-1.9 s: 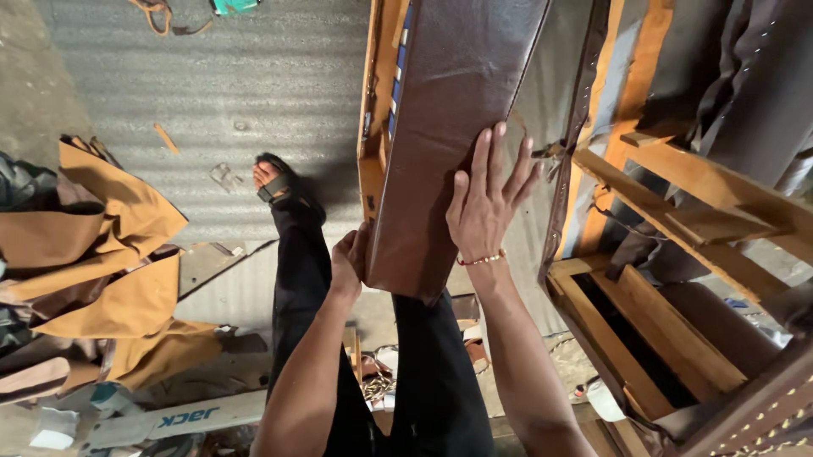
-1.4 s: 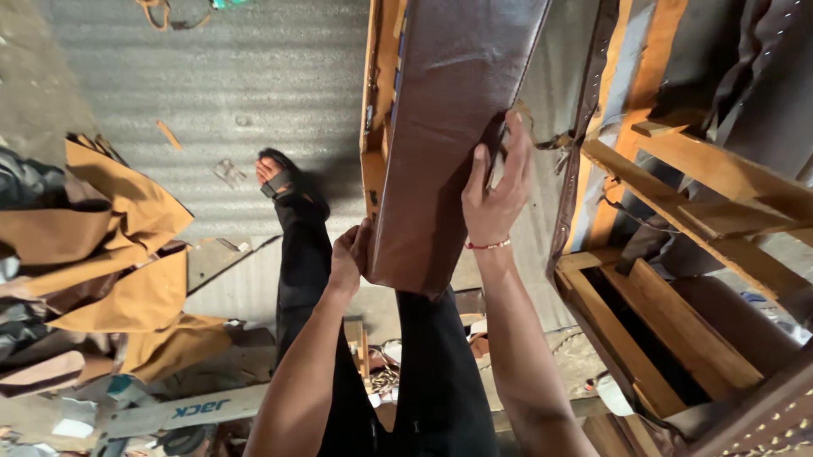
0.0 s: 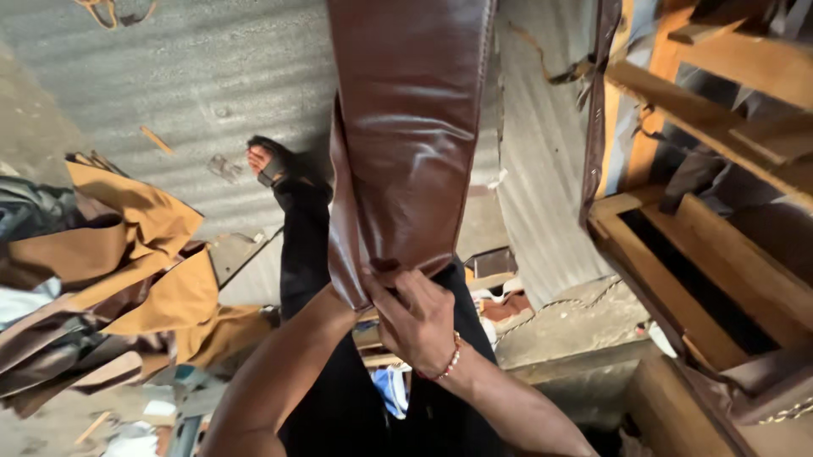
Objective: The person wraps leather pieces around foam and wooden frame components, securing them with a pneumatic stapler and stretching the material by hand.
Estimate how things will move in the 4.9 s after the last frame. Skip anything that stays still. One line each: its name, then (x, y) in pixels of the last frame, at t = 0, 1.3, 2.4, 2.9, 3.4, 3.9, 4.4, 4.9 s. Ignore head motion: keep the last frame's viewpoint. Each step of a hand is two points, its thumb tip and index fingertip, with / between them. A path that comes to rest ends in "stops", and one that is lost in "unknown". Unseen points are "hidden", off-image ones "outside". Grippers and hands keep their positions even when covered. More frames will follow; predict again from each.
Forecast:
wooden seat frame with brown leather cover: (404, 140) (399, 138) (407, 131) (394, 142) (402, 131) (402, 131) (390, 140) (415, 103)
left hand: (400, 195)/(414, 176) (406, 208)/(418, 178) (417, 219)/(424, 183) (390, 228)/(395, 192) (410, 227)/(415, 187) (364, 329)/(344, 268) (379, 281)/(366, 292) (341, 216)/(346, 218)
right hand: (383, 306)/(365, 272) (368, 311)/(347, 288) (470, 137)/(478, 122) (470, 117)/(478, 96) (445, 95)/(464, 29) (397, 125)/(423, 45) (332, 44)/outside (359, 122)/(384, 43)

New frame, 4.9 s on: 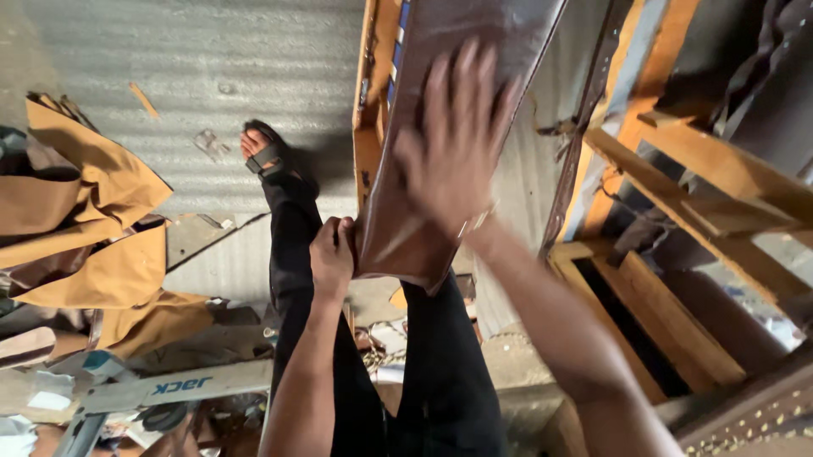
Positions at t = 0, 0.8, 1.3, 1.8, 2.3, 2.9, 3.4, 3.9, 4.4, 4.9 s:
wooden seat frame with brown leather cover: (445, 127) (449, 113) (403, 118) (336, 70) (360, 93) (329, 79) (312, 88) (407, 81) (481, 27) (448, 39)
left hand: (341, 218)/(344, 221) (361, 208)/(366, 216) (336, 184)/(356, 180) (315, 178)/(328, 177) (313, 178)/(331, 178) (279, 185)/(304, 187) (277, 181)/(306, 184) (323, 180)/(346, 183) (384, 167)/(394, 173) (401, 197)/(410, 212)
right hand: (401, 133)/(444, 70) (464, 188)/(458, 173) (412, 195)/(403, 188) (384, 194)/(382, 187) (389, 191)/(377, 186) (374, 194)/(370, 188) (380, 206)/(365, 195) (480, 156)/(501, 122) (395, 227)/(383, 218) (436, 216)/(428, 208)

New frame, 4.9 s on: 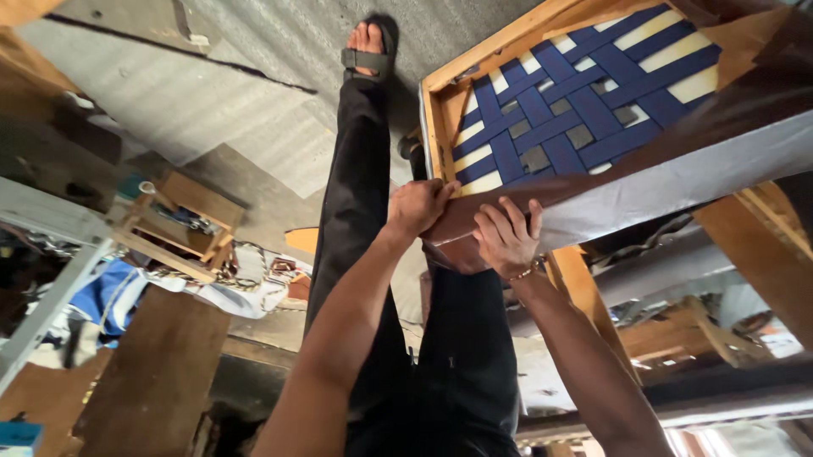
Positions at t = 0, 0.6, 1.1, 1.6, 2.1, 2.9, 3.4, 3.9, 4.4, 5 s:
wooden seat frame with brown leather cover: (603, 127) (623, 111) (626, 127) (597, 147) (574, 184) (584, 169) (581, 162) (583, 178) (570, 168) (582, 69)
teal pneumatic stapler with blue hose: outside outside outside outside outside (404, 151) (428, 185) (439, 74) outside hidden
left hand: (456, 185)/(440, 197) (463, 237)/(464, 214) (453, 234)/(452, 216) outside unknown
right hand: (479, 223)/(480, 214) (469, 222)/(475, 213) (452, 215)/(463, 215) (438, 237)/(449, 234) (443, 253)/(442, 244) (477, 213)/(479, 218) (485, 215)/(489, 222) (477, 209)/(480, 214) (470, 255)/(455, 247) (427, 182)/(424, 164)

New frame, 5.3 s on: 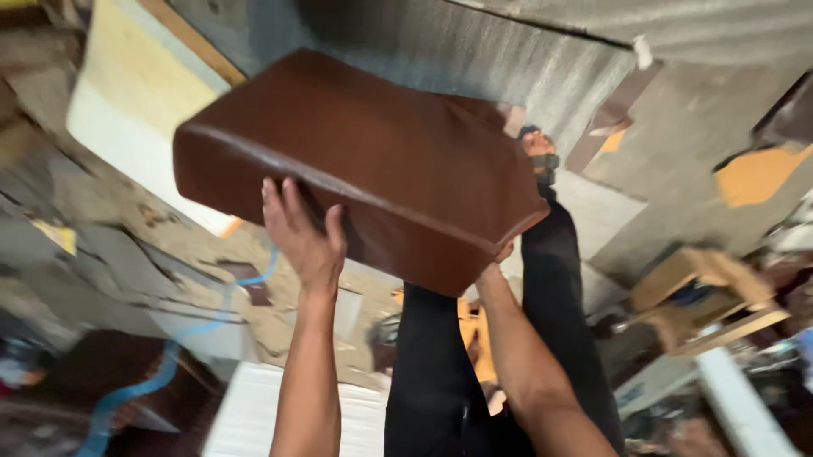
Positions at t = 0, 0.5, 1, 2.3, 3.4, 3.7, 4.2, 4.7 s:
wooden seat frame with brown leather cover: (362, 165) (380, 169) (397, 176) (388, 200) (407, 192) (361, 181) (402, 173) (439, 154)
teal pneumatic stapler with blue hose: hidden hidden hidden hidden hidden (357, 292) (400, 314) (459, 283)
left hand: (337, 211)/(297, 189) (337, 201)/(304, 170) (461, 252)/(475, 225) (358, 262)/(354, 259) (401, 174)/(391, 166) (339, 290)/(327, 282) (353, 332)/(321, 317) (451, 292)/(437, 270)
right hand: (490, 202)/(476, 196) (516, 218)/(497, 206) (519, 216)/(486, 215) (492, 250)/(477, 248) (468, 214)/(473, 209) (478, 188)/(451, 203) (456, 165)/(429, 164) (451, 149)/(421, 150)

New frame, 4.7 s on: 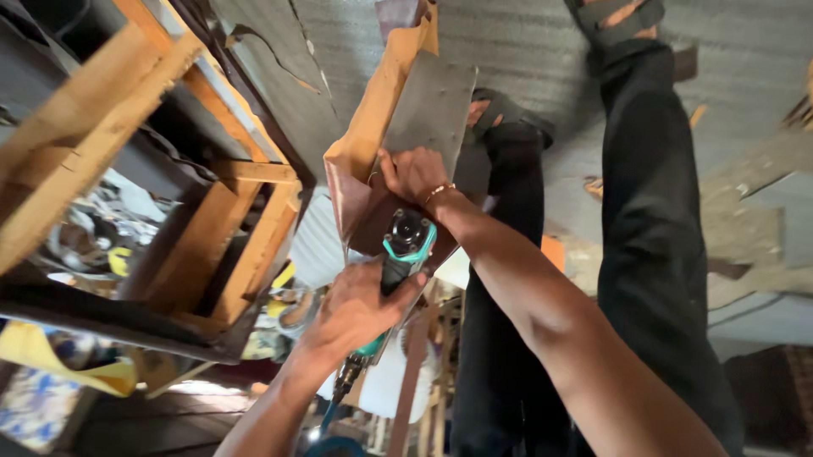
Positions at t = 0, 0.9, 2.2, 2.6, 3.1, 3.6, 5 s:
wooden seat frame with brown leather cover: (400, 152) (399, 145) (344, 255) (399, 250) (419, 253) (461, 221) (426, 154)
teal pneumatic stapler with blue hose: (396, 273) (391, 216) hidden hidden hidden hidden hidden
left hand: (416, 276)/(397, 275) (425, 215)/(391, 233) (515, 258)/(488, 247) (516, 257)/(510, 250) (447, 323)/(420, 312) (446, 289)/(456, 261) (400, 245)/(418, 226)
right hand: (382, 154)/(398, 171) (369, 178)/(377, 184) (391, 223)/(378, 198) (423, 256)/(389, 220) (487, 238)/(488, 178) (539, 148)/(544, 131) (450, 34)/(452, 36)

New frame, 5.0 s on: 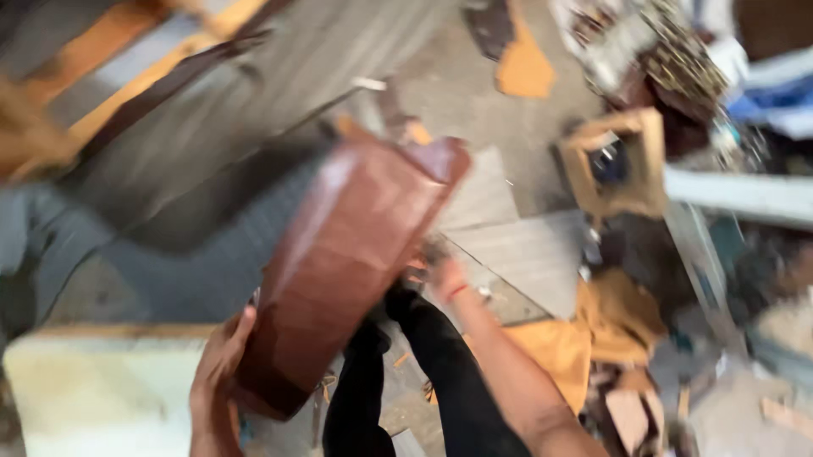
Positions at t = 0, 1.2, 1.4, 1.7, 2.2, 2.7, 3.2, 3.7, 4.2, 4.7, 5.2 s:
wooden seat frame with brown leather cover: (346, 267) (337, 262) (322, 257) (327, 259) (323, 253) (326, 238) (332, 229) (348, 250) (343, 239) (345, 223) (335, 224)
left hand: (247, 313)/(261, 311) (304, 260)/(313, 255) (261, 254)/(276, 264) (262, 238)/(284, 239) (262, 238)/(287, 239) (273, 241)/(289, 237) (292, 282)/(310, 283) (309, 306)/(332, 308) (245, 204)/(289, 196) (314, 145)/(290, 141) (203, 182)/(198, 185)
right hand: (436, 235)/(419, 235) (368, 148)/(381, 139) (347, 132)/(360, 123) (371, 191)/(372, 189) (377, 287)/(385, 261) (373, 297)/(378, 291) (306, 287)/(321, 263) (326, 275)/(327, 253) (306, 272)/(308, 264) (289, 263)/(287, 253) (279, 251)/(272, 232)

